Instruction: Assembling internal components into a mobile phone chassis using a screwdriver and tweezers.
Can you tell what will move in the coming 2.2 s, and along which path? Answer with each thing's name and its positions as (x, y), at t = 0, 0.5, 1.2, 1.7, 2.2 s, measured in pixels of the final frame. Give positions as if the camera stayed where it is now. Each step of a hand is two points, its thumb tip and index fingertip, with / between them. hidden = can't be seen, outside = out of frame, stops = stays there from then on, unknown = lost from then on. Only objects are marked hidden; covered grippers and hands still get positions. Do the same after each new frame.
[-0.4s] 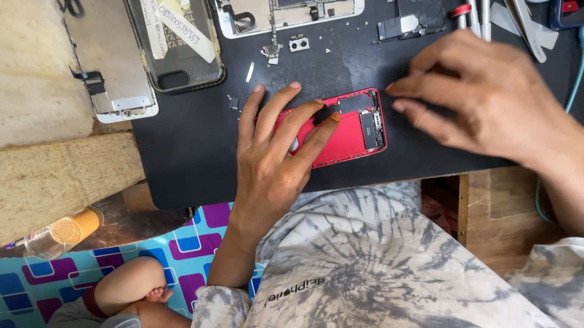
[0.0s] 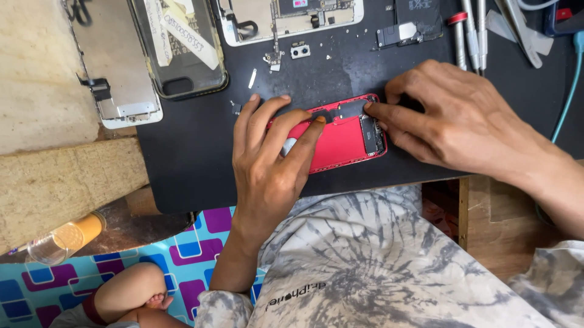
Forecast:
right hand: (391, 122)/(374, 109) (393, 118)/(377, 104) (383, 115)/(377, 91) (388, 133)/(375, 97) (391, 137)/(375, 100)

